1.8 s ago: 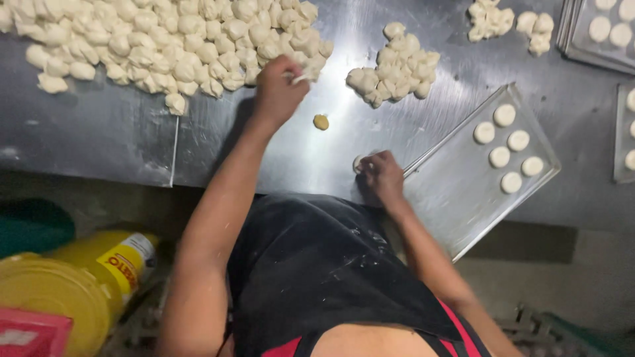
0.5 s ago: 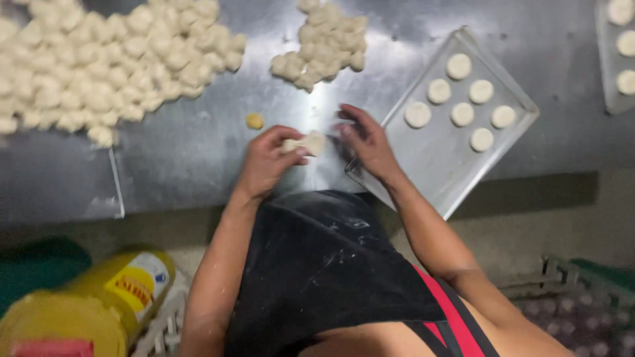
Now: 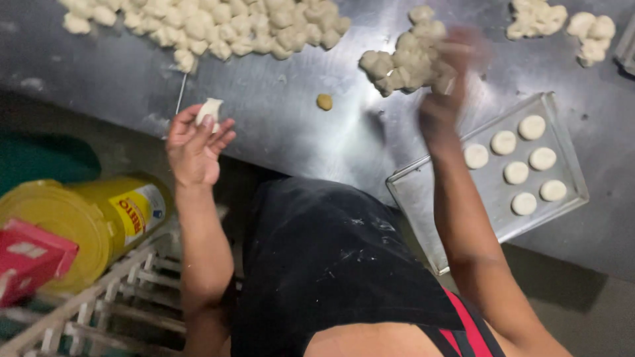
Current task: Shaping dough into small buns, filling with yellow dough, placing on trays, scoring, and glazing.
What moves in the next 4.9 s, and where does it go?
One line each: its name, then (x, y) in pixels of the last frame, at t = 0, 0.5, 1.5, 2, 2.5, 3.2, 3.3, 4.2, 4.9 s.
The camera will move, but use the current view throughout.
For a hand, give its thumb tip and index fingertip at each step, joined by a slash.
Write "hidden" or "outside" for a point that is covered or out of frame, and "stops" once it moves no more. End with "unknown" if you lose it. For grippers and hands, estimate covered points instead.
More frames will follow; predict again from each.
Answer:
white dough piece: (208, 113) (234, 161) (294, 96) (347, 139) (321, 144) (318, 145) (321, 143) (486, 172) hidden
left hand: (210, 120)/(201, 108) (237, 164)/(225, 148) (294, 104)/(300, 88) (341, 137)/(348, 133) (281, 137)/(276, 111) (211, 122)/(210, 110) (226, 120)/(226, 109) (327, 143)/(326, 134) (174, 176)/(174, 168)
right hand: (428, 93)/(450, 54) (314, 104)/(313, 93) (303, 117)/(298, 89) (351, 144)/(350, 133) (324, 148)/(319, 138) (307, 110)/(328, 79) (315, 115)/(331, 86) (479, 159)/(481, 156) (210, 168)/(203, 167)

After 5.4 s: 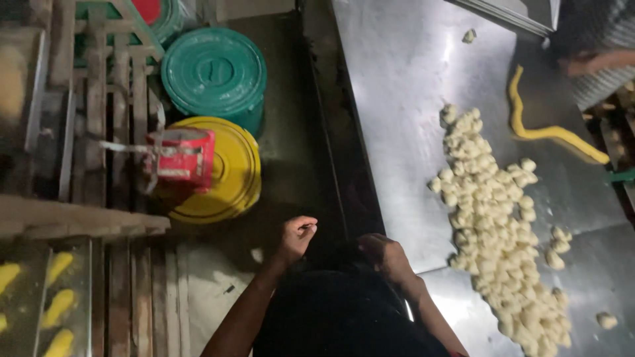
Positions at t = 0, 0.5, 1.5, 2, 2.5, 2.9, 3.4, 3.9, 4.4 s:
left hand: (316, 226)/(317, 221) (324, 128)/(325, 126) outside outside outside outside outside outside outside
right hand: (370, 252)/(359, 240) (363, 155)/(359, 149) outside outside outside outside outside outside outside

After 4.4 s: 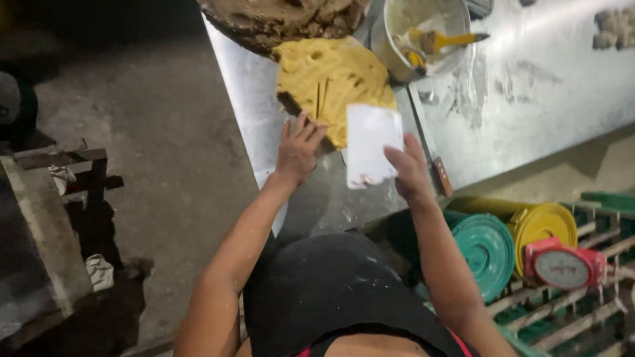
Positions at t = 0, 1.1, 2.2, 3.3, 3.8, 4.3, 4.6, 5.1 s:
white plastic dough scraper: (374, 145) (319, 56) (316, 86) (365, 90) stops
portion of yellow dough: hidden hidden (296, 91) (298, 136) (293, 133) (306, 178) (333, 199) (370, 203)
left hand: (309, 143)/(322, 126) (295, 58)/(284, 56) (298, 76)/(286, 57) (290, 124)/(279, 110) (295, 120)/(292, 108) (286, 146)/(323, 144) (301, 166)/(336, 164) (351, 171)/(381, 166)
right hand: (390, 151)/(390, 138) (304, 62)/(323, 52) (312, 100)/(321, 81) (343, 127)/(356, 103) (289, 164)/(303, 129) (320, 209)/(329, 172) (355, 224)/(389, 185) (421, 230)/(427, 186)

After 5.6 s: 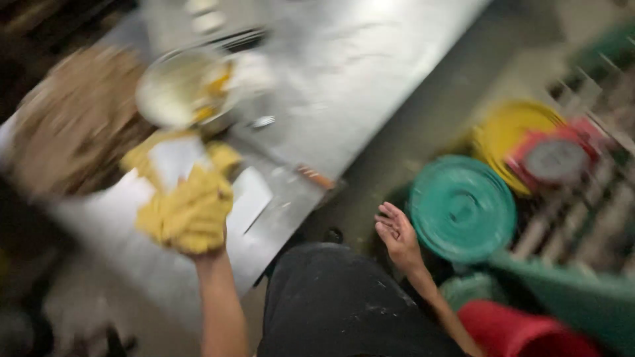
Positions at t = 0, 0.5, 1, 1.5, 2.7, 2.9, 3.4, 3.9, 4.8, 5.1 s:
portion of yellow dough: (189, 210) (330, 124) (385, 61) (449, 2) outside outside outside outside outside outside
left hand: (196, 216)/(214, 197) (315, 102)/(344, 98) (367, 44)/(384, 48) outside outside outside outside outside outside outside
right hand: (382, 227)/(388, 204) (435, 154)/(436, 145) (471, 73)/(470, 69) (557, 17)/(557, 15) outside outside outside outside outside outside

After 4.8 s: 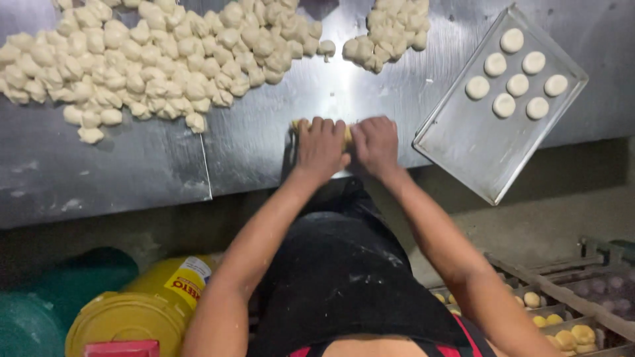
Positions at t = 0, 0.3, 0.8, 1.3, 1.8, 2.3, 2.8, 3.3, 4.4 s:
portion of yellow dough: (345, 133) (346, 128) (356, 117) (353, 141) (353, 150) (308, 122) (299, 117) (329, 151) (277, 103)
left hand: (348, 157)/(342, 128) (342, 130)/(338, 116) (360, 161)/(359, 113) (361, 161)/(339, 126) (350, 173)/(343, 137) (319, 164)/(295, 122) (332, 144)/(309, 93) (338, 193)/(329, 152) (289, 72)/(264, 40)
right hand: (351, 128)/(353, 127) (346, 135)/(352, 115) (368, 139)/(371, 117) (382, 125)/(379, 107) (366, 175)/(357, 134) (332, 154)/(318, 120) (306, 107)/(313, 74) (359, 174)/(354, 143) (291, 75)/(293, 31)

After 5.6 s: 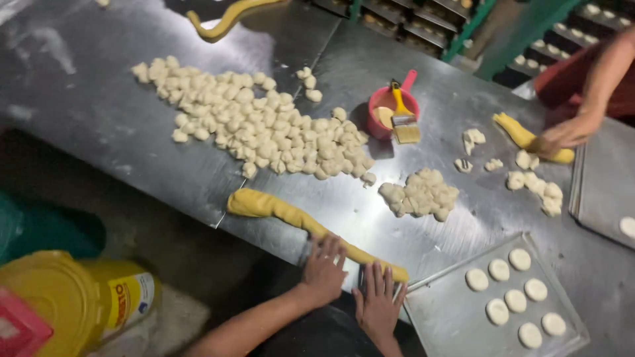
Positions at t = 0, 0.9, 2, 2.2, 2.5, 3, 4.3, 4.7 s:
portion of yellow dough: (313, 227) (315, 218) (326, 230) (336, 223) (336, 223) (323, 223) (312, 235) (312, 235)
white dough piece: hidden hidden hidden hidden (358, 191) (307, 247) (348, 215) (387, 237)
small yellow filling piece: hidden hidden hidden hidden hidden hidden (352, 209) (390, 237)
left hand: (346, 274)/(343, 246) (385, 261)/(387, 237) (372, 193)/(376, 190) (377, 186)/(378, 187) (369, 194)/(369, 183) (309, 247)/(305, 236) (346, 216)/(353, 202) (383, 238)/(389, 227)
right hand: (356, 289)/(370, 265) (400, 248)/(416, 227) (413, 222)/(448, 216) (402, 258)/(422, 239) (430, 257)/(432, 245) (423, 254)/(429, 248) (353, 217)/(357, 211) (394, 241)/(399, 233)

